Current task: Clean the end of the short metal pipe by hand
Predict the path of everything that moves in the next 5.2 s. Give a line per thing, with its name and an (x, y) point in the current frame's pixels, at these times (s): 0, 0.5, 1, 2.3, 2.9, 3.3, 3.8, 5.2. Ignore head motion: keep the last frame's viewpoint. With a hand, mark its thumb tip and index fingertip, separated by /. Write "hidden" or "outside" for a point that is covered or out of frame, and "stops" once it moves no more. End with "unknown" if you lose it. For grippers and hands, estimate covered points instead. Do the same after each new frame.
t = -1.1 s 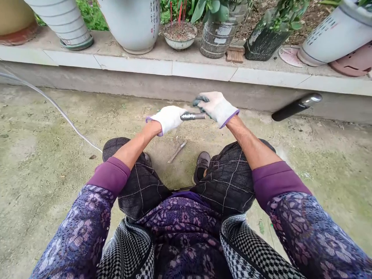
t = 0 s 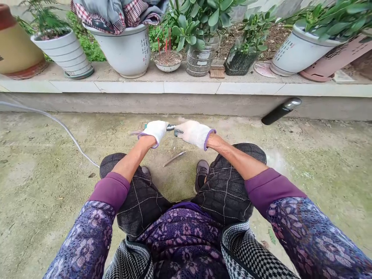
short shiny metal pipe: (167, 128) (170, 118) (172, 119) (170, 113) (170, 118) (166, 117) (170, 111) (173, 113)
thin grey metal rod: (174, 158) (175, 155) (174, 151) (183, 138) (176, 143) (178, 143) (183, 143) (185, 148)
left hand: (166, 129)/(167, 130) (170, 121)/(170, 121) (174, 123)/(175, 122) (171, 117)/(172, 120) (170, 123)/(171, 124) (164, 121)/(164, 122) (168, 115)/(170, 116) (172, 117)/(174, 117)
right hand: (177, 134)/(179, 136) (177, 128)/(178, 130) (182, 118)/(181, 121) (182, 110)/(180, 114) (183, 112)/(180, 115) (175, 124)/(175, 125) (180, 119)/(180, 123) (180, 122)/(180, 126)

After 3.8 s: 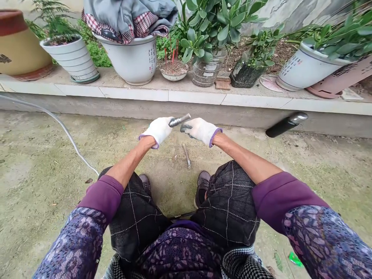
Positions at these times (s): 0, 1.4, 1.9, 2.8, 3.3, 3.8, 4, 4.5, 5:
short shiny metal pipe: (174, 122) (177, 124) (182, 129) (174, 128) (184, 134) (183, 136) (183, 135) (177, 122) (178, 136)
thin grey metal rod: (187, 156) (188, 161) (189, 160) (192, 162) (192, 163) (192, 162) (191, 162) (190, 162) (193, 159)
left hand: (172, 125)/(173, 126) (176, 128)/(177, 128) (179, 134)/(180, 134) (171, 131)/(173, 132) (180, 137)/(180, 138) (179, 137)/(179, 139) (181, 137)/(180, 139) (175, 128)/(178, 127) (174, 138)/(175, 139)

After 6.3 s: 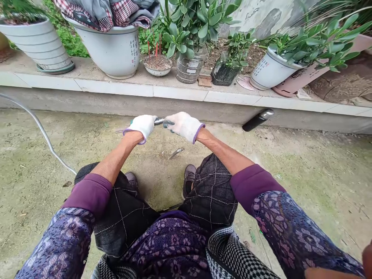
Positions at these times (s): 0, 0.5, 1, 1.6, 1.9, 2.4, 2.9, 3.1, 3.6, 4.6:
short shiny metal pipe: (157, 122) (162, 118) (167, 126) (161, 129) (166, 120) (156, 123) (160, 117) (160, 124) (160, 112) (160, 126)
thin grey metal rod: (176, 153) (180, 154) (178, 161) (171, 159) (174, 157) (178, 163) (165, 162) (166, 160) (167, 158) (170, 167)
left hand: (155, 124)/(156, 125) (160, 122)/(162, 122) (164, 128)/(165, 129) (158, 130)/(160, 131) (164, 126)/(167, 126) (152, 125)/(154, 126) (156, 120)/(158, 121) (155, 125)/(157, 126) (159, 121)/(161, 120) (159, 130)/(159, 131)
right hand: (168, 125)/(167, 127) (172, 130)/(171, 133) (177, 120)/(175, 122) (175, 119)/(174, 122) (175, 121)/(172, 123) (168, 124)/(168, 126) (170, 131)/(169, 135) (171, 124)/(171, 127) (167, 122)/(166, 123) (170, 117)/(169, 120)

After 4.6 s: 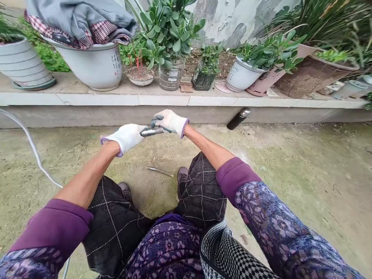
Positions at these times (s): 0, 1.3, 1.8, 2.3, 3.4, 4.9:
short shiny metal pipe: (146, 133) (150, 135) (151, 140) (147, 125) (154, 129) (143, 127)
thin grey metal rod: (160, 171) (157, 170) (159, 171) hidden (152, 169) (151, 164)
right hand: (154, 123)/(154, 126) (159, 123)/(159, 125) (157, 134)/(158, 136) (153, 132)/(152, 134) (160, 125)/(158, 128) (159, 121)/(156, 119)

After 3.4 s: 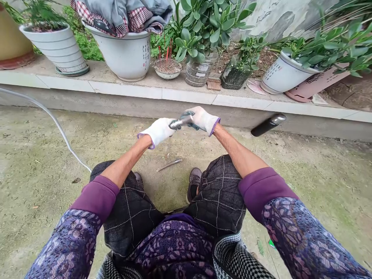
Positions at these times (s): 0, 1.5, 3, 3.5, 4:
short shiny metal pipe: (177, 124) (166, 121) (177, 122) (184, 113) (182, 144)
thin grey metal rod: (169, 165) (170, 161) (162, 155) (161, 154) (164, 160)
left hand: (175, 130)/(177, 130) (175, 112)/(173, 111) (172, 121)/(176, 122) (177, 125)/(180, 125) (173, 141)/(176, 140)
right hand: (184, 121)/(181, 124) (183, 117)/(180, 115) (181, 124)/(179, 130) (186, 116)/(188, 120) (182, 143)/(188, 144)

